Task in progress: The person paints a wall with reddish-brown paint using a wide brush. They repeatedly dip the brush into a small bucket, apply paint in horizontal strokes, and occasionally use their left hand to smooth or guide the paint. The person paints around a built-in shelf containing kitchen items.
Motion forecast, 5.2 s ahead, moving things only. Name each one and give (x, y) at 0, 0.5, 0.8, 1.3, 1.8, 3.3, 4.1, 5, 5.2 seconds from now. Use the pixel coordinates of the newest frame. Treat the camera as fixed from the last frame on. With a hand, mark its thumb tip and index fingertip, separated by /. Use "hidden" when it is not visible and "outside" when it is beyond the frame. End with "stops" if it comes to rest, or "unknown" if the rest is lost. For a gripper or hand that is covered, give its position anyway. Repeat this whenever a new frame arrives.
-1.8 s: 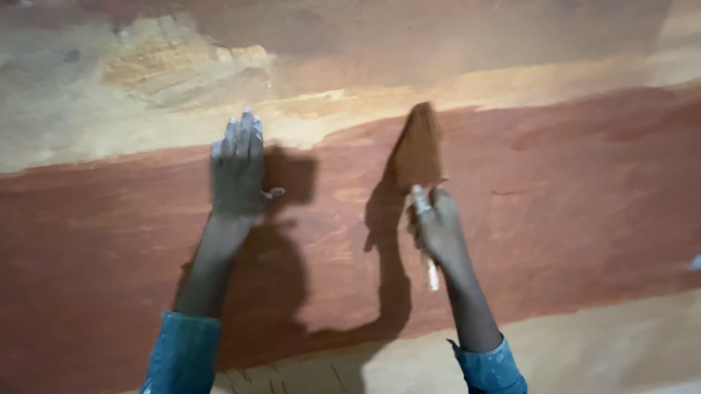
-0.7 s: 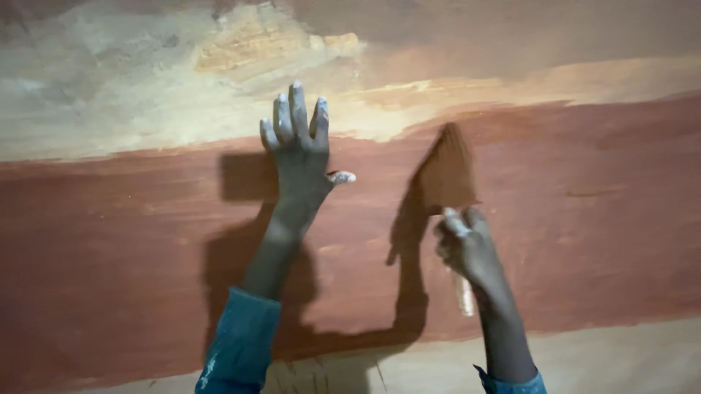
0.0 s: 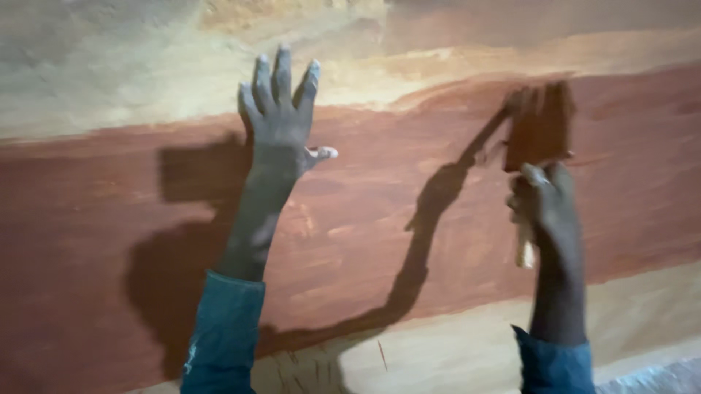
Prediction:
wide paint brush with wooden handle: (537, 156) (435, 172) (410, 176) (568, 140) (383, 184) (379, 351) outside outside outside
left hand: (337, 153)/(313, 62) (330, 162)/(328, 81) (317, 142)/(320, 56) (308, 150)/(298, 52) (253, 115)/(289, 76) (219, 359)/(214, 295) outside outside outside
right hand: (525, 164)/(524, 164) (436, 187)/(437, 199) (422, 183)/(417, 199) (568, 143)/(551, 151) (395, 187)/(385, 213) (395, 365)/(380, 386) outside outside outside

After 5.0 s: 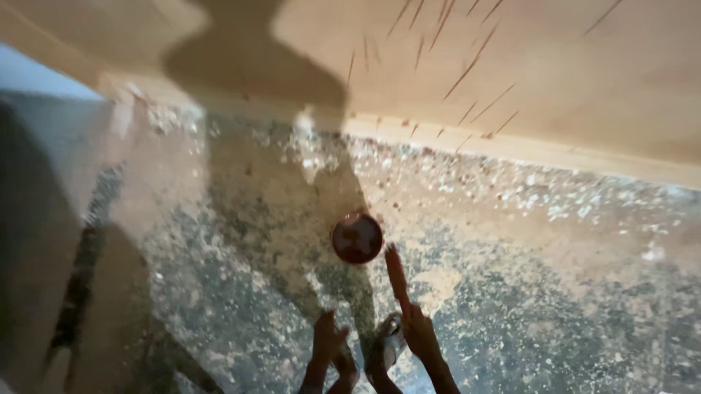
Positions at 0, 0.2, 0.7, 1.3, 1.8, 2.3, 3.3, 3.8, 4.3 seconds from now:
wide paint brush with wooden handle: (399, 285) (374, 247) (358, 233) (377, 252) (382, 250) (467, 301) outside outside outside
left hand: (358, 316)/(337, 292) (359, 282)/(337, 254) (359, 259)/(337, 242) (353, 267)/(340, 243) (361, 286)/(346, 265) (414, 289)/(397, 253) outside unknown
right hand: (401, 310)/(405, 304) (385, 277)/(386, 261) (365, 245)/(362, 233) (392, 278)/(385, 259) (389, 269)/(388, 262) (451, 274)/(454, 253) outside outside outside

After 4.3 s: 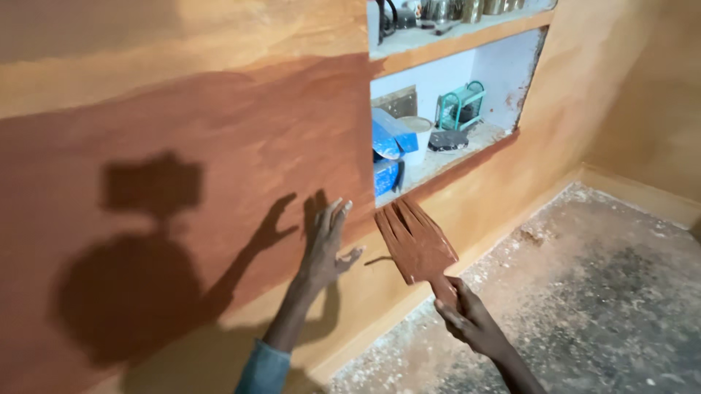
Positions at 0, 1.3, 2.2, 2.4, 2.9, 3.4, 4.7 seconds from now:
wide paint brush with wooden handle: (425, 257) (413, 128) (440, 123) (425, 129) (482, 102) (493, 98) (522, 85)
left hand: (361, 247)/(347, 201) (388, 139)/(384, 109) (406, 140)/(409, 97) (413, 141)/(416, 93) (439, 124)/(444, 82) (455, 116)/(461, 77) (467, 95)/(476, 61)
right hand: (438, 304)/(438, 280) (428, 148)/(422, 135) (445, 143)/(450, 123) (441, 154)/(440, 139) (483, 126)/(486, 118) (493, 117)/(496, 108) (521, 98)/(521, 101)

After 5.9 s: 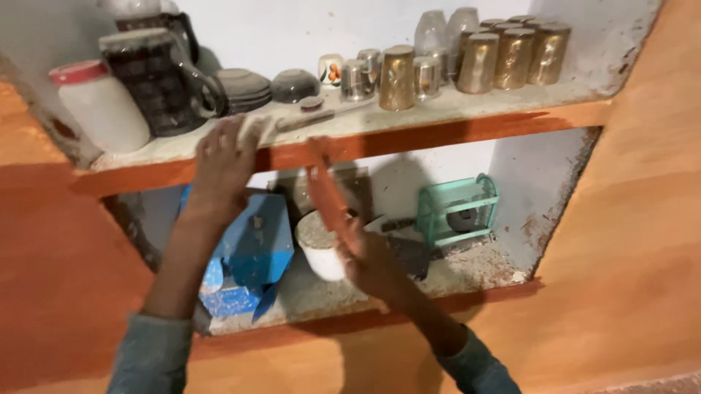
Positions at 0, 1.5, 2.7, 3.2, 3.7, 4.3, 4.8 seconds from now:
wide paint brush with wooden handle: (332, 205) (597, 187) (584, 199) (529, 194) (554, 158) (572, 163) (532, 170)
left hand: (246, 185)/(259, 121) (346, 183)/(365, 127) (365, 180)/(361, 119) (401, 168)/(389, 109) (444, 153)/(442, 91) (476, 167)/(479, 107) (448, 169)/(450, 115)
right hand: (339, 241)/(349, 225) (565, 213)/(575, 215) (567, 215)/(565, 218) (525, 224)/(524, 224) (551, 189)/(547, 193) (578, 193)/(578, 199) (537, 204)/(538, 198)

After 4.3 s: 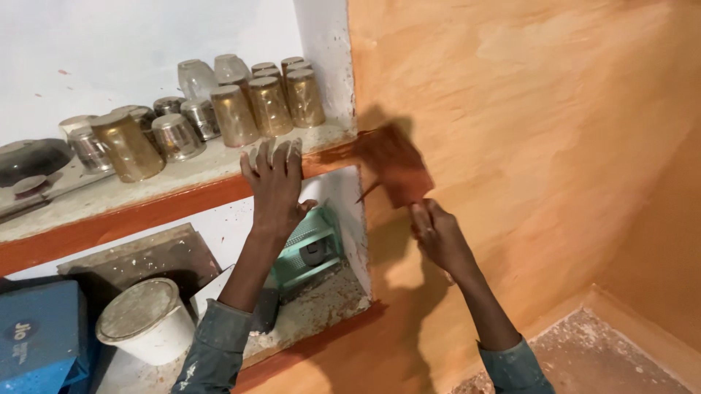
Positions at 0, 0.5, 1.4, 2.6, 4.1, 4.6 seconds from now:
wide paint brush with wooden handle: (405, 183) (373, 196) (312, 203) (373, 302) (373, 256) (383, 349)
left hand: (316, 205)/(295, 144) (287, 213)/(268, 157) (215, 235)/(210, 167) (303, 240)/(311, 200) (317, 264)/(308, 220) (300, 267)/(298, 225)
right hand: (415, 213)/(419, 217) (383, 231)/(385, 223) (324, 231)/(329, 238) (362, 320)/(360, 328) (375, 257)/(372, 276) (386, 347)/(394, 365)

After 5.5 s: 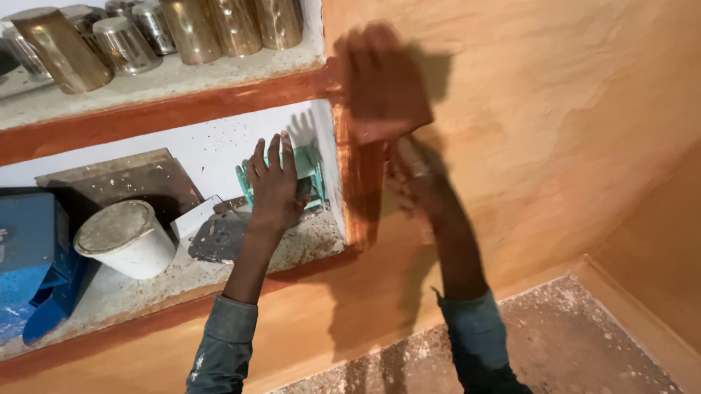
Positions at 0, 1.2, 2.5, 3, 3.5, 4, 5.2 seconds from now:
wide paint brush with wooden handle: (391, 115) (393, 276) (396, 274) (392, 290) (398, 218) (405, 104) (391, 176)
left hand: (307, 199)/(286, 140) (339, 285)/(329, 221) (346, 288)/(349, 231) (355, 296)/(358, 244) (354, 277)/(357, 220) (332, 221)/(323, 166) (341, 218)/(338, 154)
right hand: (398, 145)/(387, 165) (393, 302)/(396, 296) (396, 302)/(406, 291) (392, 306)/(392, 291) (422, 246)/(418, 223) (405, 154)/(435, 117) (412, 201)/(408, 176)

